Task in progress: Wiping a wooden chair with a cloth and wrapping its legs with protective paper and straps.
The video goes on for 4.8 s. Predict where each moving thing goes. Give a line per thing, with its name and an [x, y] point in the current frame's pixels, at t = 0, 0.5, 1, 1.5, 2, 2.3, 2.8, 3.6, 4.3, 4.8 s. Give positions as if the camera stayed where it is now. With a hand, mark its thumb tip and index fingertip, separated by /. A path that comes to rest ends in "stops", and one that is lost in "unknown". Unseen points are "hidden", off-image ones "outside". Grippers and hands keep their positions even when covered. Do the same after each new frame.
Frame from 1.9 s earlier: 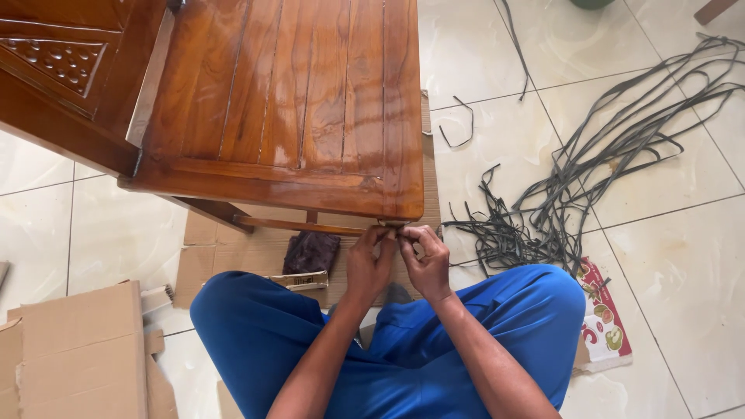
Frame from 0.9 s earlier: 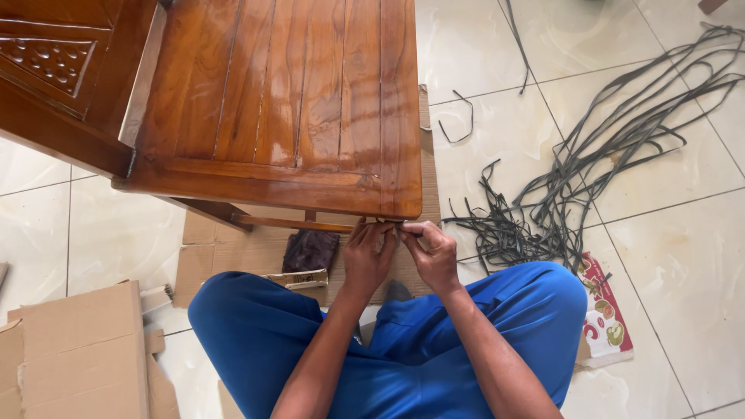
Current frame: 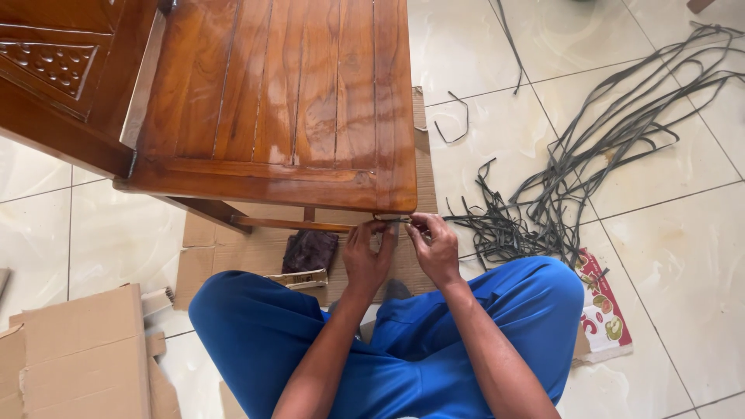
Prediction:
short black rubber strap: hidden hidden hidden hidden hidden hidden [518, 250] [489, 256] [454, 253] [447, 236]
left hand: [389, 230]/[386, 226] [380, 245]/[375, 242] [408, 267]/[404, 266] [442, 281]/[440, 278] [431, 276]/[430, 275] [441, 277]/[440, 276] [448, 277]/[448, 277] [438, 278]/[438, 278] [452, 248]/[453, 246] [453, 248]/[450, 246]
right hand: [406, 227]/[410, 218] [390, 238]/[396, 208] [398, 245]/[404, 214] [461, 264]/[468, 253] [497, 262]/[503, 244] [513, 257]/[512, 251] [517, 255]/[521, 252] [487, 261]/[488, 258] [451, 277]/[453, 276] [448, 260]/[446, 248]

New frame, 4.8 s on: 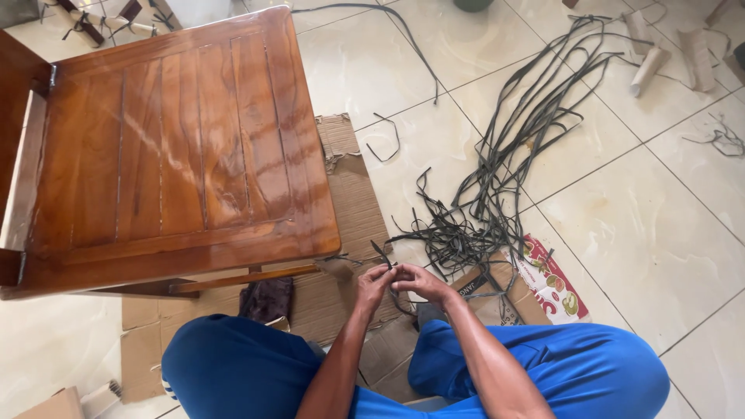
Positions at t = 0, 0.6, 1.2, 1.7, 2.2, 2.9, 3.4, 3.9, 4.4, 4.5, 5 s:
short black rubber strap: [387, 261] [376, 271] [375, 239] [325, 265] [311, 270] [331, 290] [339, 284] [332, 282] [330, 276] stops
left hand: [395, 271]/[393, 269] [359, 270]/[363, 272] [317, 288]/[320, 286] [303, 268]/[302, 258] [291, 276]/[290, 278] [317, 279]/[319, 286] [330, 276]/[330, 284] [331, 275]/[329, 283] [334, 284]/[331, 280] [334, 287]/[332, 281] [329, 286]/[331, 291]
right hand: [391, 286]/[388, 273] [393, 274]/[399, 276] [379, 216]/[381, 220] [332, 246]/[325, 247] [330, 250]/[333, 259] [333, 277]/[331, 280] [331, 294]/[328, 291] [333, 291]/[335, 278] [334, 285]/[330, 282] stops

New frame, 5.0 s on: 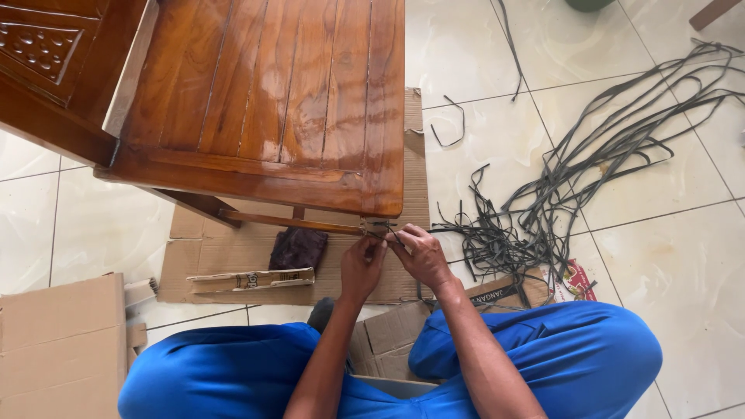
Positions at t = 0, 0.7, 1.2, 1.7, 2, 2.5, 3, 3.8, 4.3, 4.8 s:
left hand: [384, 245]/[384, 250] [379, 240]/[378, 245] [378, 243]/[374, 246] [382, 250]/[379, 245] [382, 247]/[381, 246] [379, 251]/[379, 252] [375, 247]/[384, 232] [383, 241]/[383, 245] [378, 236]/[378, 235] [378, 237]/[379, 236]
right hand: [389, 243]/[388, 243] [387, 242]/[386, 241] [383, 244]/[381, 243] [387, 248]/[387, 245] [394, 239]/[397, 237] [394, 224]/[395, 221] [393, 239]/[391, 235] [386, 242]/[382, 237] stops

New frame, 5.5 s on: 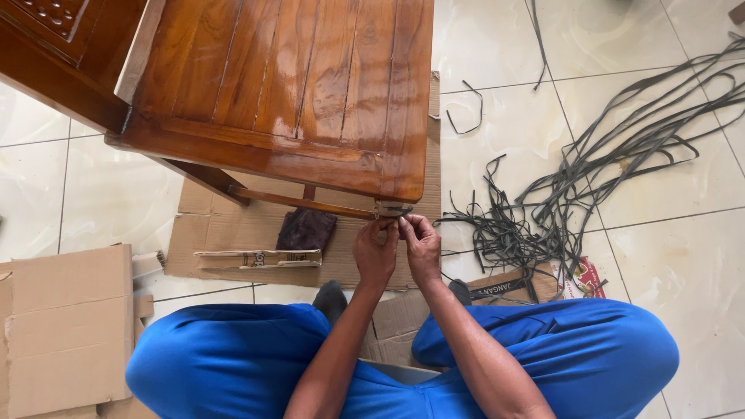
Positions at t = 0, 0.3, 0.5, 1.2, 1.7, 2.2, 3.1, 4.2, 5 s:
left hand: [394, 226]/[395, 226] [395, 227]/[395, 224] [394, 229]/[395, 225] [401, 239]/[404, 229] [394, 225]/[396, 219] [395, 222]/[398, 218] [394, 222]/[393, 219] [380, 225]/[372, 213] [378, 230]/[372, 208]
right hand: [401, 220]/[400, 219] [401, 222]/[398, 221] [400, 226]/[397, 221] [406, 225]/[404, 220] [404, 223]/[400, 219] [401, 223]/[397, 222] [404, 224]/[403, 221] [405, 227]/[406, 219] [399, 236]/[396, 218]

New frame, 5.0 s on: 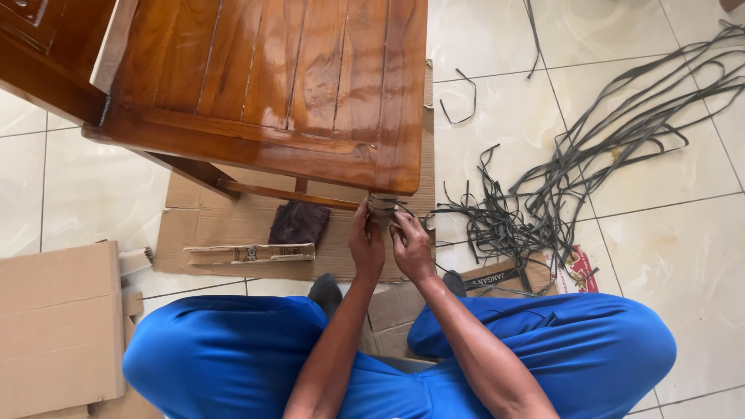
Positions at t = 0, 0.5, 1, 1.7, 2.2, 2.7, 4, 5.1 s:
short black rubber strap: hidden hidden [485, 229] [449, 236] [412, 241] [404, 214] [395, 214] [382, 241]
left hand: [372, 221]/[366, 199] [382, 236]/[380, 234] [411, 265]/[412, 263] [418, 253]/[418, 256] [409, 234]/[410, 235] [358, 213]/[362, 210] [380, 222]/[381, 222] [384, 224]/[382, 227]
right hand: [393, 227]/[390, 210] [409, 234]/[408, 222] [476, 240]/[477, 231] [445, 239]/[448, 234] [427, 251]/[427, 251] [441, 191]/[441, 191] [409, 211]/[408, 211] [388, 238]/[384, 234]

